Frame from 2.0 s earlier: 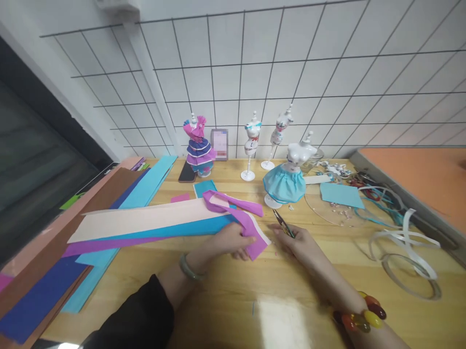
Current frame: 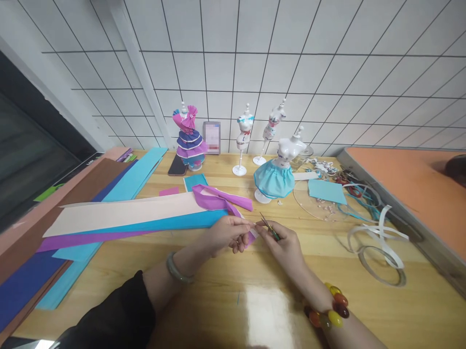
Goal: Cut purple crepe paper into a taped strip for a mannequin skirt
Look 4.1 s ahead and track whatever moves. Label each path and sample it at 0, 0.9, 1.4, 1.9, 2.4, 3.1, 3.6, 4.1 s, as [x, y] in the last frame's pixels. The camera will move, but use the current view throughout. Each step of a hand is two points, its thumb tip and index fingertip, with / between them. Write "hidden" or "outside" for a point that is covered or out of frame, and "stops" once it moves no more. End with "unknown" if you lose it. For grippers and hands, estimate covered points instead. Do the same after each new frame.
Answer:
black thread snips: [270, 228] [277, 231] [283, 212] [276, 215] [278, 220] [273, 218] [264, 238] [278, 228]
left hand: [254, 228]/[257, 232] [250, 228]/[244, 239] [244, 230]/[237, 238] [242, 227]/[233, 236] [250, 227]/[250, 221] [244, 227]/[248, 229] [253, 233]/[257, 236] [252, 229]/[241, 244]
right hand: [259, 231]/[254, 227] [270, 232]/[262, 229] [289, 218]/[284, 205] [289, 220]/[283, 211] [266, 226]/[264, 227] [261, 231]/[252, 222] [259, 238]/[250, 230] [270, 229]/[267, 231]

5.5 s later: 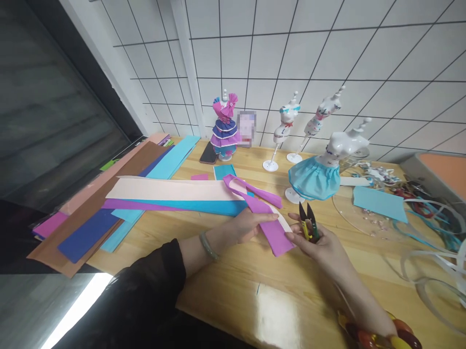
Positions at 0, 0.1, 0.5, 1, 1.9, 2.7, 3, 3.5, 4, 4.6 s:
purple crepe paper strip with white tape: [256, 203] [254, 202] [254, 202] [253, 200] [252, 200] [248, 195] stops
black thread snips: [309, 223] [308, 222] [307, 220] [302, 222] [301, 221] [297, 222] [292, 228] [287, 233] [285, 231] [284, 230]
left hand: [281, 215]/[277, 214] [279, 212]/[275, 209] [280, 215]/[276, 211] [277, 214]/[276, 209] [275, 211]/[271, 207] [267, 203]/[265, 201] [268, 204]/[261, 196] [271, 207]/[263, 200] stops
right hand: [288, 233]/[293, 231] [287, 232]/[293, 233] [285, 229]/[287, 225] [282, 230]/[283, 228] [283, 228]/[283, 224] [285, 226]/[284, 234] [294, 221]/[282, 235] [287, 227]/[278, 240] stops

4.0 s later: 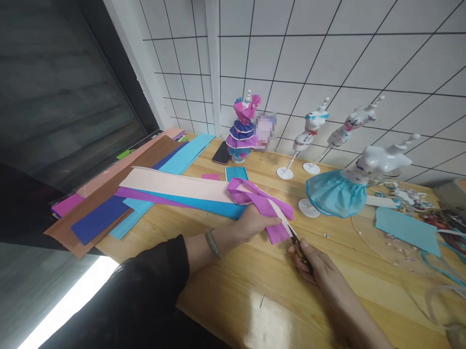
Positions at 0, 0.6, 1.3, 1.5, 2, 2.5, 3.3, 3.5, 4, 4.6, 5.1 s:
left hand: [286, 221]/[280, 212] [284, 221]/[278, 211] [285, 220]/[281, 212] [286, 220]/[280, 212] [287, 220]/[281, 215] [289, 220]/[282, 214] [291, 226]/[286, 221] stops
right hand: [300, 242]/[288, 254] [298, 241]/[289, 256] [299, 242]/[291, 256] [298, 240]/[291, 256] [298, 241]/[291, 256] [300, 242]/[292, 256] [299, 242]/[292, 257] [298, 242]/[294, 260] [299, 241]/[294, 258] [298, 241]/[295, 259] [300, 241]/[297, 261]

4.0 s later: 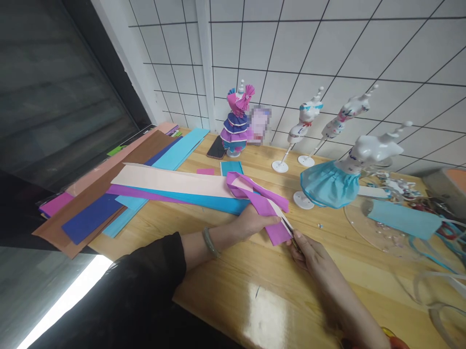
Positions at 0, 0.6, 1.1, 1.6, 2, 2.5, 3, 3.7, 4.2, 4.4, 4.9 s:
purple crepe paper strip with white tape: [258, 199] [258, 200] [258, 200] [259, 200] [262, 205] [263, 208] [262, 207] [264, 205] [263, 205] [262, 202] [266, 211]
left hand: [286, 219]/[280, 212] [286, 220]/[280, 212] [285, 220]/[280, 211] [287, 222]/[281, 213] [290, 232]/[284, 220] [292, 232]/[287, 216] [292, 233]/[287, 215] [279, 207]/[276, 209] [280, 212]/[276, 206] [279, 210]/[276, 204] [289, 225]/[283, 211]
right hand: [293, 232]/[288, 249] [292, 232]/[290, 250] [294, 232]/[291, 251] [293, 231]/[295, 255] [291, 229]/[295, 254] [293, 231]/[297, 254] [291, 230]/[296, 251] [294, 230]/[297, 251] [295, 232]/[298, 251] [295, 231]/[300, 253] [293, 231]/[291, 249]

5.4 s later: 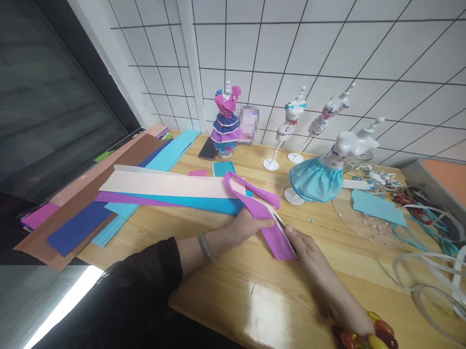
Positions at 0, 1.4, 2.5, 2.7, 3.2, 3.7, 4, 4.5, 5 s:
left hand: [280, 222]/[272, 210] [273, 208]/[270, 208] [282, 224]/[275, 202] [280, 224]/[273, 201] [279, 224]/[275, 202] [273, 213]/[270, 203] [276, 218]/[272, 203] [279, 223]/[275, 208] [280, 223]/[275, 209]
right hand: [283, 227]/[283, 245] [284, 226]/[280, 242] [283, 226]/[275, 239] stops

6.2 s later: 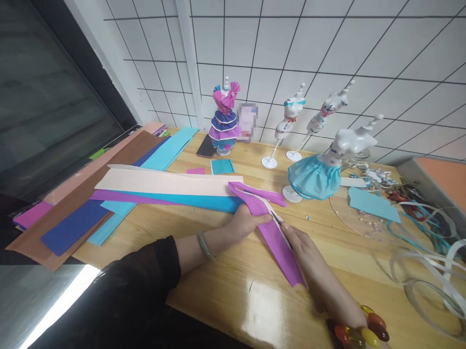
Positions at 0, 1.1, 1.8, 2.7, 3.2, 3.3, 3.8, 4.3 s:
purple crepe paper strip with white tape: [264, 220] [264, 221] [268, 227] [268, 228] [269, 230] [269, 231] [267, 228] [271, 232]
left hand: [275, 217]/[271, 211] [273, 212]/[269, 204] [276, 219]/[272, 205] [276, 218]/[272, 205] [277, 220]/[272, 209] [277, 220]/[272, 207] [271, 207]/[266, 206] [275, 218]/[270, 212]

